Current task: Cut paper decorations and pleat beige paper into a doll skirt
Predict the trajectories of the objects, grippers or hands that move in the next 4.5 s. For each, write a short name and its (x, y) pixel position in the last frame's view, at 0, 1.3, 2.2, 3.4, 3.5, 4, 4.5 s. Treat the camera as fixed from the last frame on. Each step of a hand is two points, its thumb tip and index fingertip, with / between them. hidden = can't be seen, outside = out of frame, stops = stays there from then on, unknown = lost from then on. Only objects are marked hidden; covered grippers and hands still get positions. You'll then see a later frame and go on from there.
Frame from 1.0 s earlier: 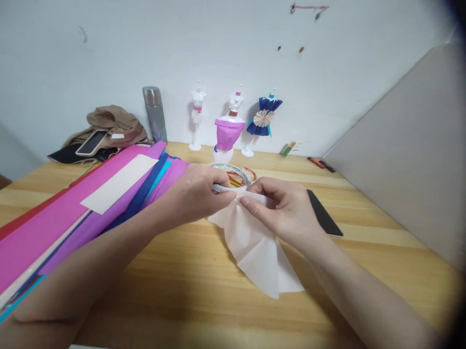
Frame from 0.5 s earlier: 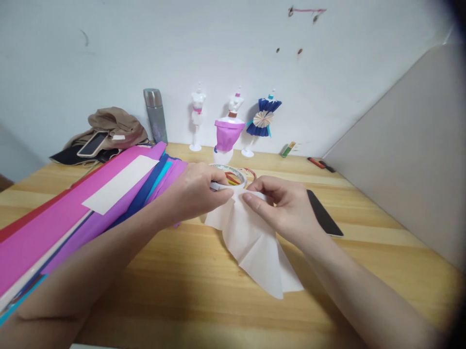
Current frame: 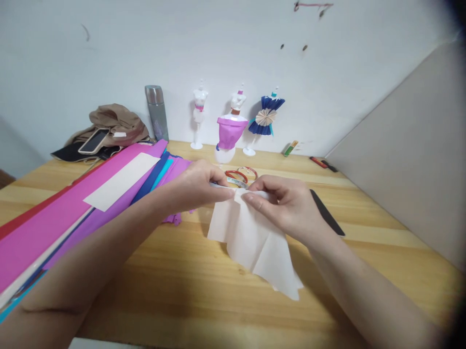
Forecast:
beige crepe paper sheet: (253, 238) (245, 235) (228, 229) (204, 216) (202, 224) (211, 222) (208, 221)
white tape roll: (229, 187) (227, 181) hidden (187, 188) (186, 188) hidden hidden
left hand: (228, 194)/(218, 201) (227, 188)/(219, 196) (208, 189)/(195, 190) (202, 180)/(192, 185) (202, 180)/(193, 185) (204, 185)/(196, 189) (207, 187)/(196, 190)
right hand: (246, 193)/(251, 202) (240, 195)/(252, 202) (196, 287)/(183, 276) (206, 237)/(192, 234) (208, 238)/(202, 244) (213, 250)/(204, 254) (208, 257)/(196, 258)

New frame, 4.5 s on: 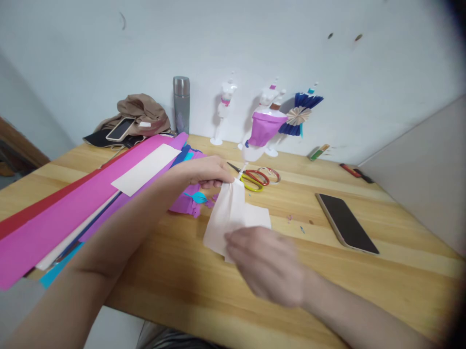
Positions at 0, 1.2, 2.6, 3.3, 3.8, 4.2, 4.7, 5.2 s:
beige crepe paper sheet: (234, 217) (250, 241) (311, 216) (271, 259) (264, 261) (257, 246) (273, 254) (278, 258)
white tape roll: hidden (244, 183) (339, 143) hidden hidden (260, 183) (259, 186) (258, 187)
left hand: (232, 182)/(221, 184) (260, 200)/(265, 179) (260, 218)/(257, 220) (267, 194)/(244, 201) (259, 209)/(239, 211) (247, 192)/(230, 199) (244, 191)/(229, 196) (246, 190)/(228, 194)
right hand: (236, 253)/(223, 251) (258, 194)/(260, 204) (354, 151)/(352, 165) (265, 196)/(273, 212) (271, 190)/(269, 205) (270, 187)/(275, 200) (263, 199)/(273, 207) (262, 198)/(270, 204)

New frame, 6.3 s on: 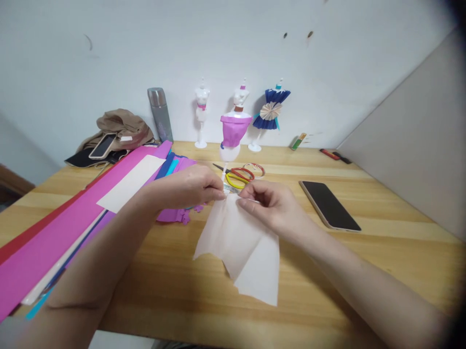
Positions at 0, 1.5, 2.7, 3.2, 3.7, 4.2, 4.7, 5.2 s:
beige crepe paper sheet: (242, 244) (242, 245) (241, 239) (243, 240) (242, 239) (242, 239) (243, 238) (250, 238)
right hand: (235, 202)/(245, 207) (236, 200)/(237, 209) (237, 195)/(243, 206) (238, 195)/(247, 207) (237, 194)/(242, 203) (238, 196)/(240, 204) (237, 195)/(251, 206) (238, 194)/(253, 199)

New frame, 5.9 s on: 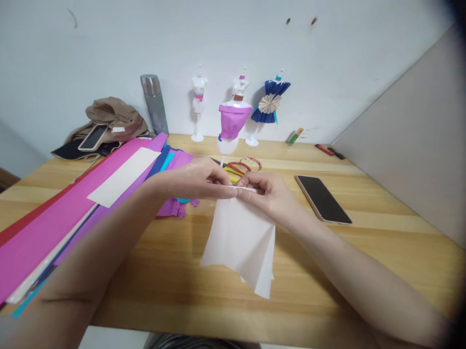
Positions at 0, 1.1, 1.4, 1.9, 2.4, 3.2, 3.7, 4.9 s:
beige crepe paper sheet: (242, 237) (242, 231) (241, 227) (243, 233) (244, 231) (247, 232) (244, 230) (240, 234)
white tape roll: (227, 186) (232, 182) (229, 174) (230, 175) (231, 175) (233, 175) (235, 182) (235, 178)
left hand: (235, 193)/(218, 199) (227, 184)/(218, 193) (225, 179)/(214, 188) (226, 180)/(218, 189) (231, 182)/(219, 190) (230, 188)/(219, 194) (231, 192)/(222, 196) (235, 187)/(210, 188)
right hand: (233, 191)/(239, 195) (237, 189)/(235, 178) (240, 187)/(251, 179) (238, 189)/(240, 194) (239, 188)/(247, 194) (239, 189)/(256, 195) (233, 192)/(247, 181) (233, 195)/(233, 180)

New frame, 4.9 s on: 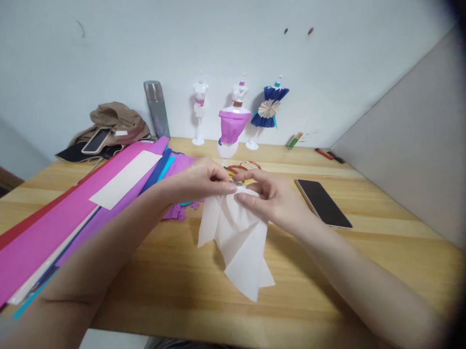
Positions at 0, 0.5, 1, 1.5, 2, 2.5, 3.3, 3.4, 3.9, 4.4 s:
beige crepe paper sheet: (240, 237) (242, 231) (255, 238) (256, 240) (257, 240) (257, 240) (259, 240) (260, 239) (254, 228) (252, 228)
white tape roll: (234, 181) (232, 171) (238, 182) (234, 180) (234, 176) (234, 176) (235, 178) (235, 178) stops
left hand: (234, 191)/(210, 191) (233, 183)/(214, 189) (240, 186)/(218, 191) (228, 187)/(221, 194) (226, 185)/(219, 193) (228, 184)/(217, 191) (229, 192)/(219, 199) (229, 191)/(220, 199) (228, 184)/(219, 193) (229, 185)/(219, 194)
right hand: (232, 198)/(233, 183) (240, 194)/(245, 177) (241, 195)/(254, 199) (244, 193)/(253, 200) (242, 192)/(246, 198) (243, 190)/(253, 195) (241, 191)/(262, 193) (241, 191)/(263, 191) (247, 188)/(260, 190) (243, 191)/(252, 194)

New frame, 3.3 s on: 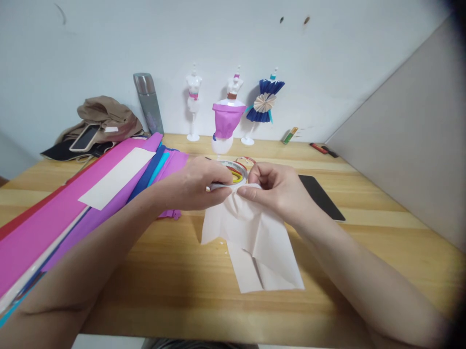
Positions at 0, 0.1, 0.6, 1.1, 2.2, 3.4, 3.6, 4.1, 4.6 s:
beige crepe paper sheet: (255, 238) (256, 236) (250, 225) (248, 225) (249, 227) (247, 226) (246, 226) (277, 199) (278, 187)
white tape roll: (230, 174) (230, 174) (227, 171) (227, 171) (226, 169) (227, 173) (228, 176) (273, 135) (277, 117)
left hand: (224, 189)/(213, 196) (224, 188)/(214, 197) (223, 181)/(213, 190) (224, 182)/(214, 191) (222, 181)/(212, 190) (222, 187)/(215, 198) (228, 185)/(229, 192) (238, 173)/(229, 143) (251, 189)/(233, 191)
right hand: (236, 188)/(257, 189) (236, 188)/(258, 187) (242, 184)/(255, 186) (238, 187)/(247, 190) (237, 186)/(244, 190) (235, 188)/(239, 176) (237, 192)/(237, 190) (287, 150)/(288, 150) (298, 138)/(302, 140)

